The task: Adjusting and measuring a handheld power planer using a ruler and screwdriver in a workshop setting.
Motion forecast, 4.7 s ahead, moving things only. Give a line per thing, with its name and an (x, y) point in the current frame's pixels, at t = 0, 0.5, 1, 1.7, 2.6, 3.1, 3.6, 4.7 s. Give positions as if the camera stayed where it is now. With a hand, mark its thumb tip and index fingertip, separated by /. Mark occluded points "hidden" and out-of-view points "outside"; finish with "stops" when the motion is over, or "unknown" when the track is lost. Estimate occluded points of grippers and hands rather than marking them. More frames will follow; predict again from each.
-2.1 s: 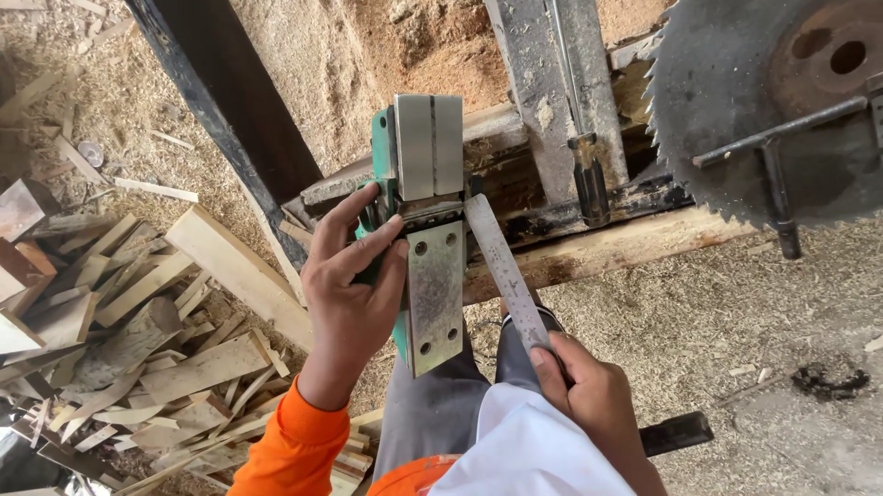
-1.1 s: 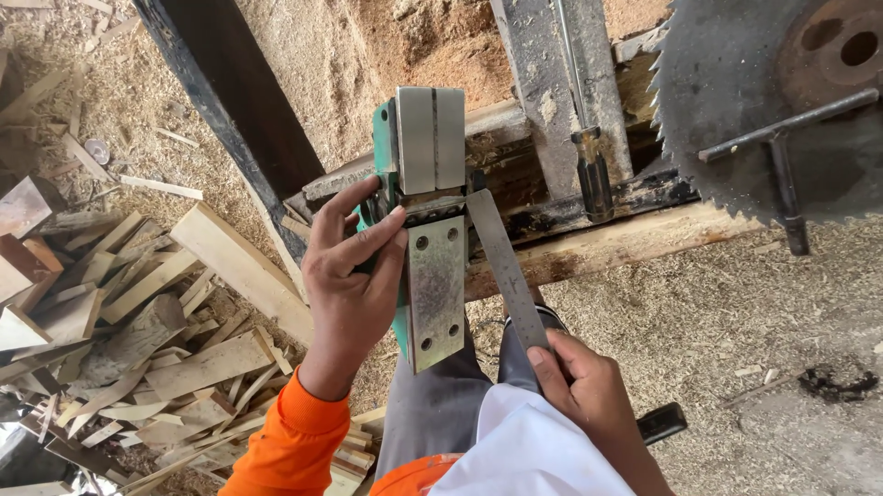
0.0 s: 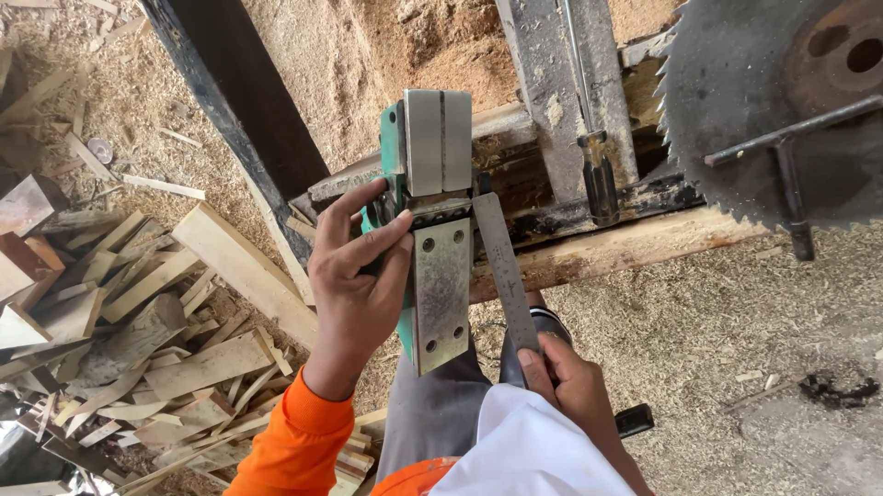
steel square ruler with black handle: (510, 289) (508, 288) (510, 290) (512, 290) (510, 290) (510, 290) (746, 295) (676, 204)
right hand: (523, 352)/(519, 346) (521, 356)/(515, 360) (522, 357)/(516, 357) (521, 359)/(517, 355) (519, 355)/(518, 349) (516, 356)/(513, 348) (620, 301)/(629, 302) (511, 207)/(522, 216)

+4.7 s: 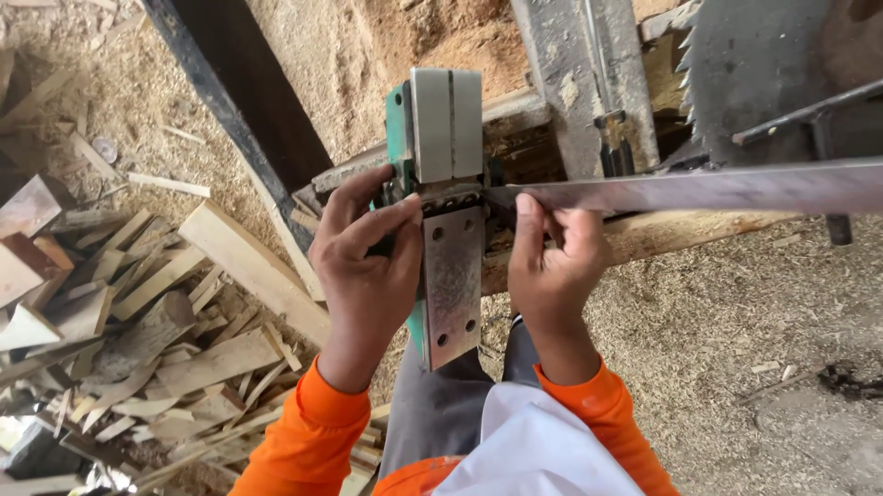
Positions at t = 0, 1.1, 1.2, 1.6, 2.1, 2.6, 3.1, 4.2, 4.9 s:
steel square ruler with black handle: (704, 192) (533, 290) (534, 290) (536, 291) (536, 292) (588, 275) (727, 100) (681, 129) (681, 129)
black T-handle socket wrench: (822, 145) (822, 145) (822, 145) (822, 145) (822, 145) (822, 145) (822, 145) (822, 145) outside
left hand: (408, 215)/(413, 196) (411, 212)/(417, 196) (411, 213)/(418, 196) (415, 215)/(422, 196) (414, 213)/(421, 199) (409, 211)/(395, 191) (408, 209)/(384, 151) (405, 204)/(381, 149) (421, 199)/(399, 134)
right hand: (527, 196)/(539, 205) (549, 394)/(564, 323) (558, 394)/(565, 336) (573, 390)/(558, 356) (572, 407)/(567, 337) (575, 384)/(600, 318) (633, 205)/(698, 157) (871, 192)/outside outside

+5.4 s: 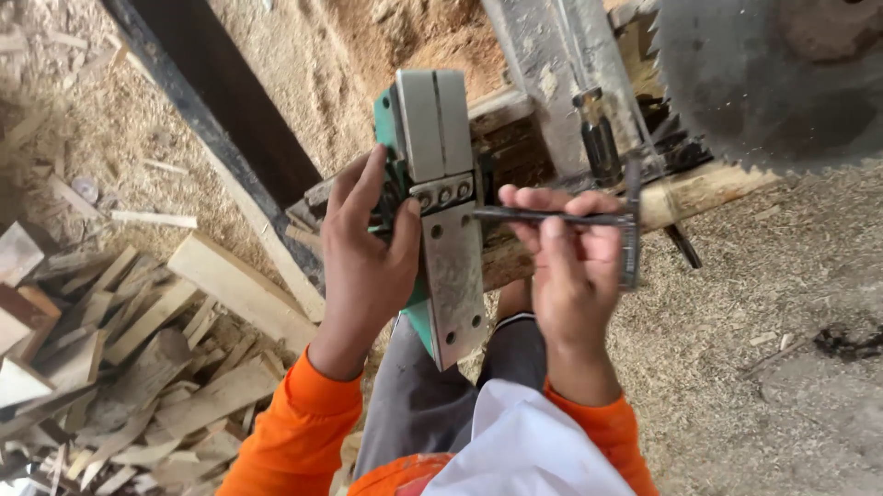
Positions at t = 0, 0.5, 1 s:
black T-handle socket wrench: (586, 219) (549, 219) (525, 214)
right hand: (553, 221)/(571, 207) (514, 216)/(532, 200) (511, 210)/(527, 196)

